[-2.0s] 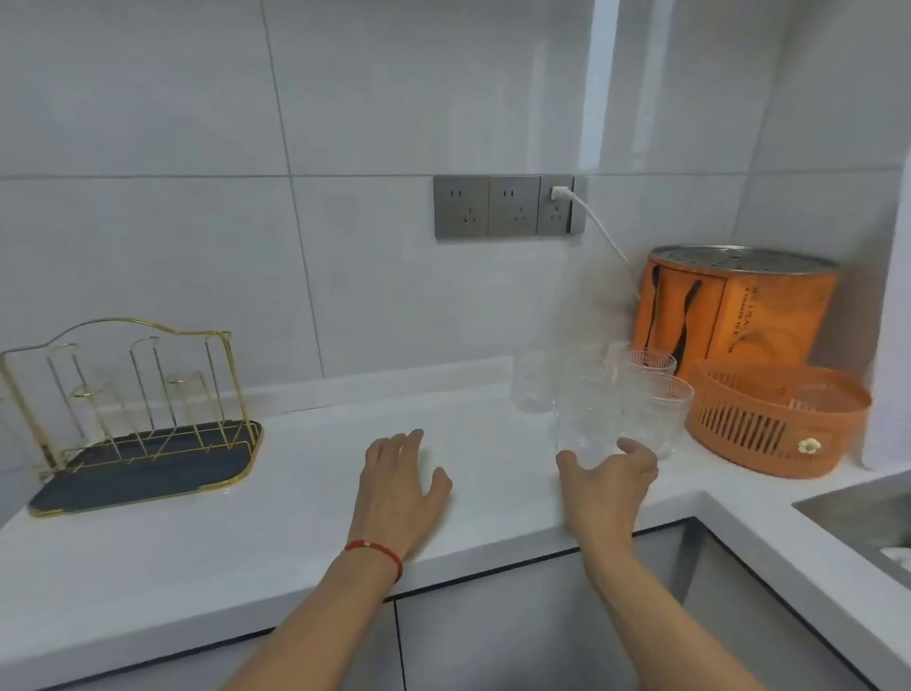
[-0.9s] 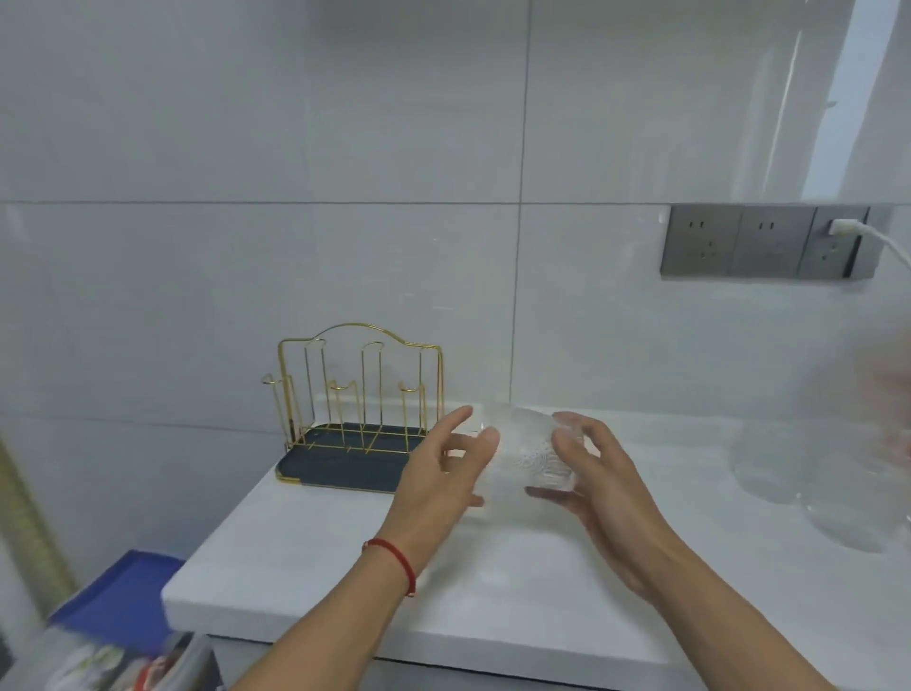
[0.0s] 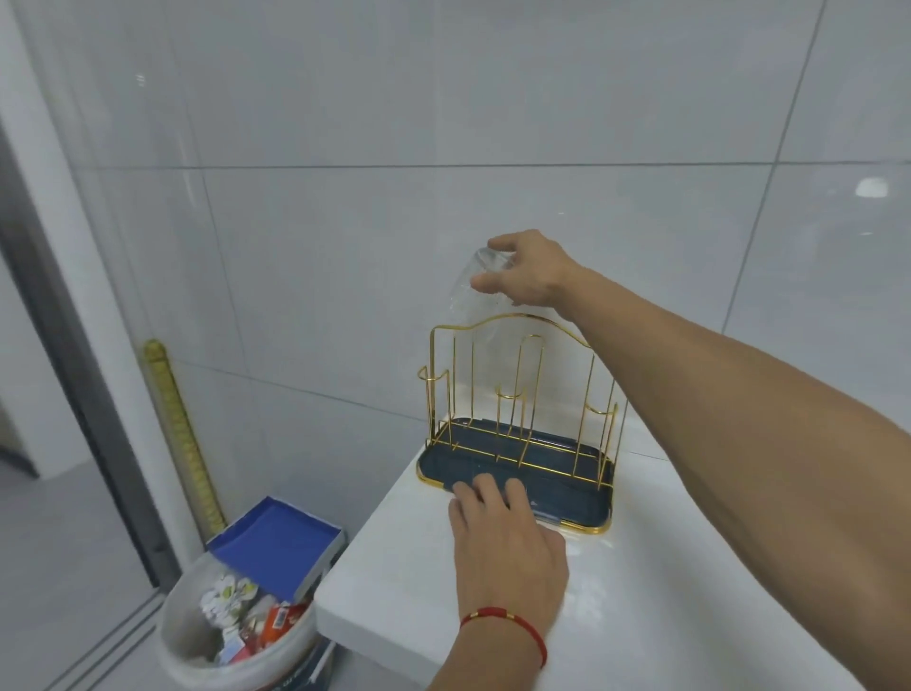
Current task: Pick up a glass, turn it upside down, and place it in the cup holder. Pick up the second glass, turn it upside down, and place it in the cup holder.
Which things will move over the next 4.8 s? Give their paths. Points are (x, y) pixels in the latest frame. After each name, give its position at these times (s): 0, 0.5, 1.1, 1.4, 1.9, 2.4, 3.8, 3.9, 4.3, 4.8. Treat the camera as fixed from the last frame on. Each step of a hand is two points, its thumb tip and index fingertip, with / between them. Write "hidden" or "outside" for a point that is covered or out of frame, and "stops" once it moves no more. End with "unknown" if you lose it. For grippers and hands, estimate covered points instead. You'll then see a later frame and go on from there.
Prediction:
clear ribbed glass: (481, 285) (468, 353) (469, 360) stops
clear ribbed glass: outside outside outside outside outside outside (669, 273) (618, 268) (543, 329) (530, 362)
left hand: (537, 521)/(511, 499) (538, 520)/(511, 485) (528, 520)/(508, 493) (577, 550)/(575, 508) outside outside (583, 538)/(550, 503) (580, 539)/(546, 501) (579, 537)/(540, 510) (575, 531)/(540, 502)
right hand: (472, 283)/(495, 244) (455, 346)/(456, 328) (553, 279)/(535, 267) (791, 498)/(753, 472) outside outside (665, 259)/(701, 226) (614, 261)/(651, 235) (540, 325)/(545, 290) (537, 355)/(526, 329)

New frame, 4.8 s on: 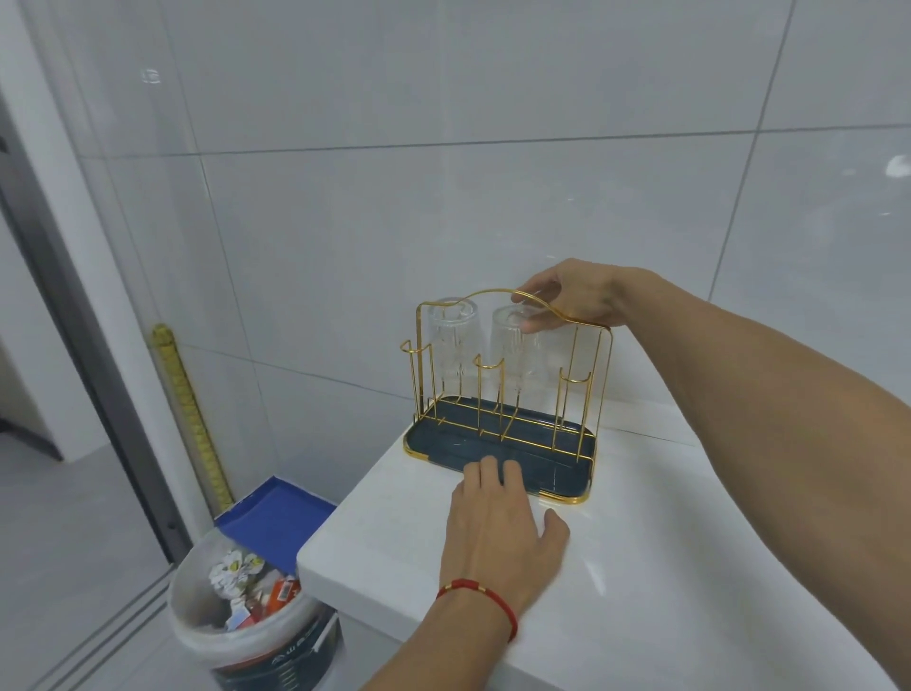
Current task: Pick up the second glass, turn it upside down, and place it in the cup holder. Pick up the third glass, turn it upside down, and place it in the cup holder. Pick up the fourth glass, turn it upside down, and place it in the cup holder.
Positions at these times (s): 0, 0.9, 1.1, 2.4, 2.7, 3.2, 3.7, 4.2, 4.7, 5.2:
clear ribbed glass: outside outside outside (776, 402) (676, 285) (605, 311) (582, 356) stops
left hand: (552, 501)/(520, 474) outside outside (583, 508)/(561, 467) (567, 517)/(542, 458) (566, 521)/(543, 481) (564, 520)/(542, 482) (625, 540)/(608, 501) outside outside
right hand: (521, 331)/(512, 307) outside outside (786, 386)/(792, 349) (685, 290)/(680, 243) (596, 305)/(602, 259) (582, 352)/(572, 322) (791, 429)/(754, 408) outside outside

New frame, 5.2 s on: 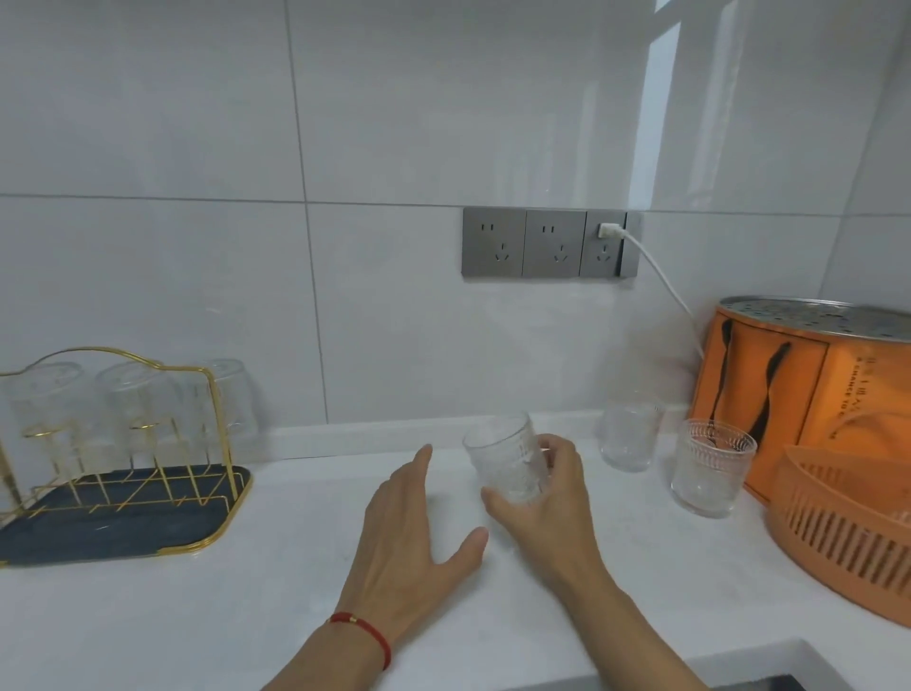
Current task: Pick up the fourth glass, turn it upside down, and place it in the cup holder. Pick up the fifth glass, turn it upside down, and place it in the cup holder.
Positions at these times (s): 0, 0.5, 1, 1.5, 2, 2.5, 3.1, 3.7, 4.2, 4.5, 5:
clear ribbed glass: (508, 459) (319, 515) outside outside outside stops
clear ribbed glass: (710, 467) (710, 467) (710, 467) (710, 467) (710, 467) (710, 467) (717, 458) (525, 472) (198, 513) (55, 425) (50, 444)
left hand: (480, 528)/(427, 442) (282, 511)/(274, 477) (106, 584)/(107, 538) (100, 590)/(104, 546) (103, 588)/(107, 545) (438, 524)/(431, 481) (506, 521)/(496, 468) (505, 498)/(460, 435) (141, 497)/(175, 476) (117, 589)/(121, 543) (126, 596)/(135, 541)
right hand: (486, 495)/(529, 442) (343, 483)/(343, 494) outside outside outside (508, 478)/(518, 444) (666, 475)/(764, 487) (496, 516)/(537, 445) (228, 487)/(240, 462) (58, 404)/(91, 346) outside/(24, 368)

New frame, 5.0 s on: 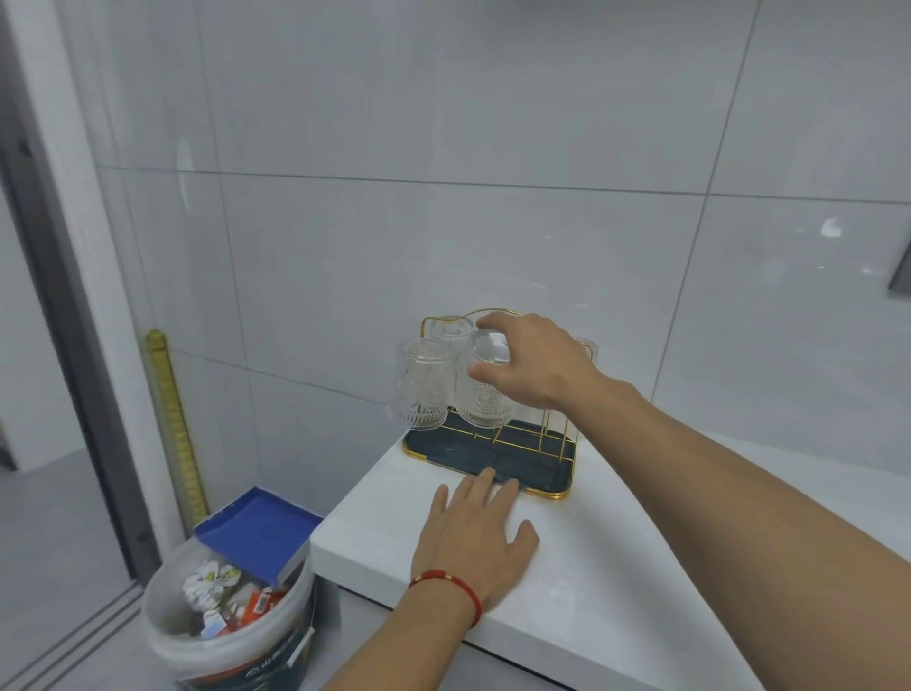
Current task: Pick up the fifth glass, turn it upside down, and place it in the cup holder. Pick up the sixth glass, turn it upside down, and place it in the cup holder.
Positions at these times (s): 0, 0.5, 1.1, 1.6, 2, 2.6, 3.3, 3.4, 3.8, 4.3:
clear ribbed glass: (488, 380) (482, 404) stops
clear ribbed glass: outside outside outside outside outside (829, 517) (596, 357) (583, 363) (554, 407) (556, 418)
left hand: (523, 518)/(512, 474) (526, 521)/(516, 477) (832, 561)/(814, 499) outside/(882, 550) outside/(880, 541) (843, 485)/(753, 452) (587, 520)/(564, 480) (585, 521)/(562, 481) (585, 523)/(564, 502) (594, 527)/(576, 509)
right hand: (468, 362)/(478, 318) (467, 371)/(476, 346) outside outside outside (879, 520)/(841, 507) (594, 347)/(606, 295) (573, 347)/(578, 299) (539, 381)/(541, 342) (569, 396)/(583, 361)

